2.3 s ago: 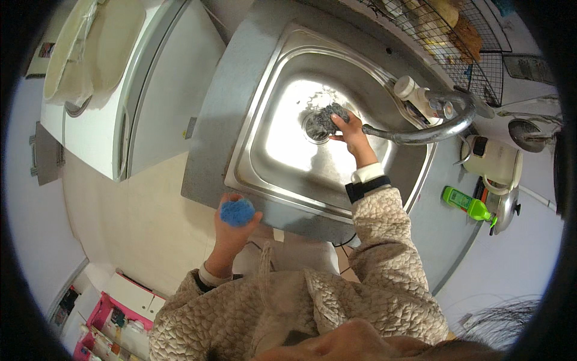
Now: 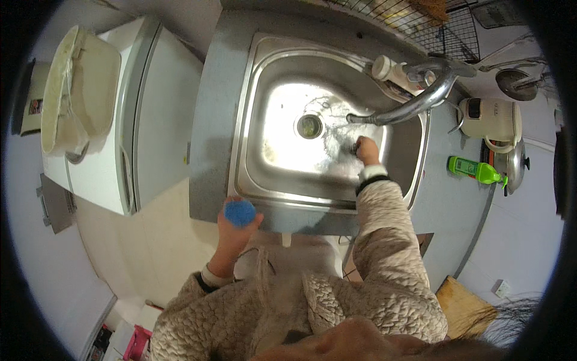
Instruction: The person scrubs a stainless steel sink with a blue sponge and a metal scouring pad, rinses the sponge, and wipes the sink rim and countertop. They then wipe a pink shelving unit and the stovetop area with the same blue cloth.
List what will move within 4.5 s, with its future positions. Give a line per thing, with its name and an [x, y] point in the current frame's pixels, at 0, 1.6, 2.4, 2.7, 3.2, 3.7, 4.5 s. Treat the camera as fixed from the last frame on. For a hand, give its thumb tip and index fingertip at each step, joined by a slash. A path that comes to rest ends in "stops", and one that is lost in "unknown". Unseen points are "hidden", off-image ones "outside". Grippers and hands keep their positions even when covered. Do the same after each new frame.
steel wool scouring pad: [357, 147] [362, 144] [382, 141] [468, 68] [433, 30] stops
blue cloth: [239, 213] [250, 214] [272, 210] [260, 208] [240, 209] [237, 211] [224, 215]
left hand: [259, 216]/[243, 201] [267, 218]/[250, 202] [291, 217]/[275, 204] [284, 214]/[266, 201] [261, 215]/[246, 203] [255, 216]/[242, 205] [242, 219]/[228, 209]
right hand: [360, 141]/[359, 137] [366, 138]/[366, 134] [388, 145]/[387, 138] [468, 78]/[483, 73] [344, 110]/[344, 109] [354, 125]/[358, 114] [361, 98]/[355, 93]

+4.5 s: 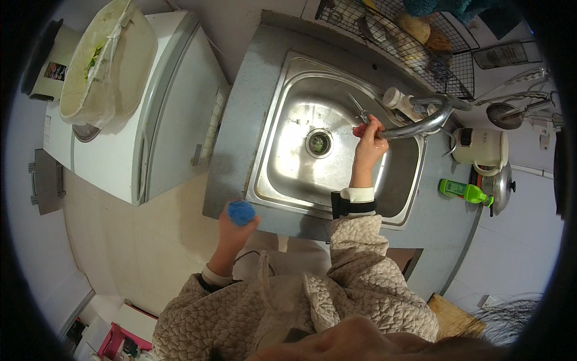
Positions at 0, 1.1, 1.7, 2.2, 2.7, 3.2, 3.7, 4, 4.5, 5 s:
blue cloth: [241, 213] [247, 214] [247, 214] [247, 216] [249, 217] [249, 217] [253, 217] [254, 216] [254, 215] [256, 212]
flexible chrome faucet spout: [424, 125] [423, 127] [426, 132] [427, 135] [429, 139] [424, 135] [428, 137] [433, 137] [436, 145] [445, 150]
left hand: [258, 218]/[245, 208] [264, 220]/[250, 210] [265, 220]/[251, 210] [264, 222]/[251, 211] [268, 223]/[254, 213] [269, 223]/[254, 212] [272, 223]/[259, 213] [272, 222]/[260, 213] [271, 220]/[258, 210] [275, 218]/[263, 208]
right hand: [374, 121]/[368, 117] [375, 119]/[364, 116] [378, 125]/[364, 127] [377, 130]/[365, 139] [379, 136]/[369, 147] [370, 133]/[360, 139] [372, 133]/[364, 144] [374, 139]/[367, 151] [380, 153]/[377, 164] [392, 165]/[391, 173]

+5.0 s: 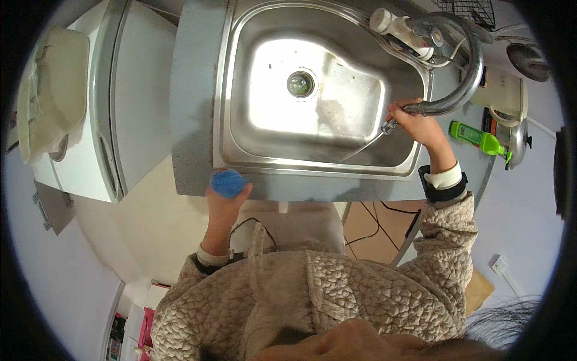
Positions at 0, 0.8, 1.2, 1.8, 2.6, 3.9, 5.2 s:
blue cloth: [227, 183] [238, 177] [241, 177] [242, 176] [251, 175] [264, 174] [269, 176]
flexible chrome faucet spout: [463, 94] [479, 98] [482, 98] [481, 99] [485, 86] [482, 74] [481, 72]
left hand: [250, 186]/[234, 176] [260, 180]/[247, 173] [263, 180]/[249, 172] [264, 179]/[251, 169] [273, 179]/[260, 171] [285, 180]/[271, 172] [289, 181]/[274, 171]
right hand: [389, 107]/[390, 117] [423, 118]/[427, 122] [426, 117]/[430, 120] [423, 117]/[427, 121] [435, 100]/[436, 97] [445, 89]/[438, 87] [441, 89]/[430, 84]

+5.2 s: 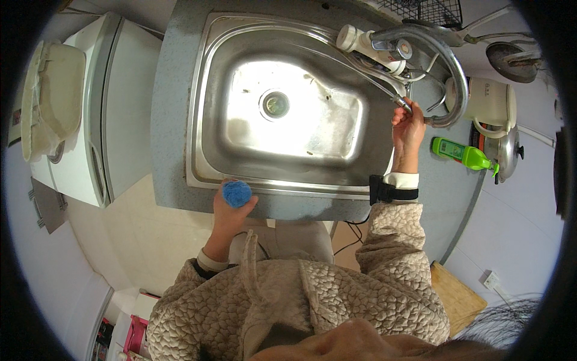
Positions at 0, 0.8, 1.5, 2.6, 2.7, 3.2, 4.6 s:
blue cloth: [236, 193] [236, 195] [241, 185] [316, 205] [333, 217] [397, 259] [401, 288]
flexible chrome faucet spout: [458, 81] [456, 79] [384, 67] [378, 31] stops
left hand: [254, 199]/[241, 188] [254, 199]/[242, 190] [263, 193]/[248, 184] [305, 191]/[306, 177] [324, 206]/[333, 192] [400, 243]/[403, 237] [397, 286]/[403, 279]
right hand: [416, 104]/[403, 99] [400, 109]/[399, 112] [316, 114]/[314, 111] [329, 217]/[334, 199] [335, 232]/[356, 212] [402, 271]/[405, 264] [406, 293]/[407, 289]

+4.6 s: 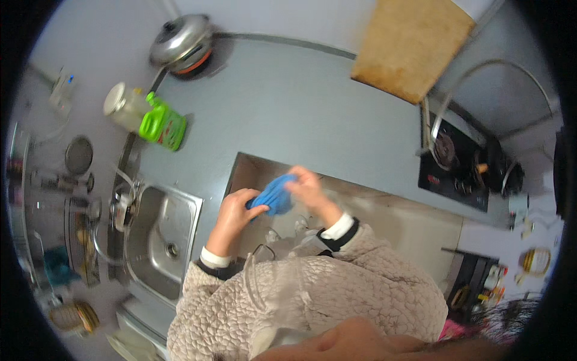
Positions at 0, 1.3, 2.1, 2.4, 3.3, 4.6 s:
blue cloth: [274, 196] [269, 131] [168, 172] [193, 168] [152, 152] [189, 145]
green dish soap bottle: [162, 125] [162, 125] [165, 114] [166, 103] [166, 88] [166, 88]
left hand: [263, 207]/[256, 198] [215, 233]/[209, 223] [160, 119]/[150, 112] [159, 106]/[152, 101] [161, 179]/[149, 173] [170, 214]/[161, 215]
right hand: [283, 188]/[285, 182] [254, 136]/[262, 118] [174, 190]/[165, 181] [197, 193]/[187, 190] [142, 159]/[140, 155] [192, 161]/[181, 155]

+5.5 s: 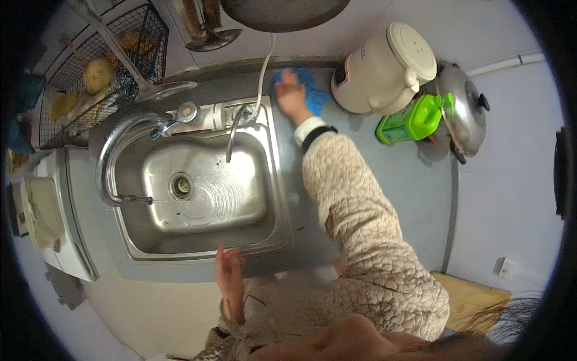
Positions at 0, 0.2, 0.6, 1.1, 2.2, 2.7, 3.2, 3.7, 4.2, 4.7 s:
blue cloth: [301, 91] [286, 108] [305, 222] [311, 230] [113, 259] [118, 241] [107, 202] [111, 120] [123, 152] hidden
left hand: [238, 257]/[226, 242] [256, 254]/[247, 236] [243, 266]/[239, 248] [217, 285]/[213, 271] [116, 300]/[113, 291] [116, 290]/[114, 281] [117, 282]/[115, 274] [119, 285]/[119, 279] [124, 289]/[125, 283] [116, 300]/[116, 293]
right hand: [277, 85]/[286, 73] [267, 122]/[263, 105] [291, 241]/[285, 222] [293, 241]/[296, 221] [110, 249]/[114, 241] [127, 260]/[117, 247] [113, 215]/[106, 208] [113, 123]/[111, 113] [123, 155]/[120, 143] [149, 232]/[143, 224]

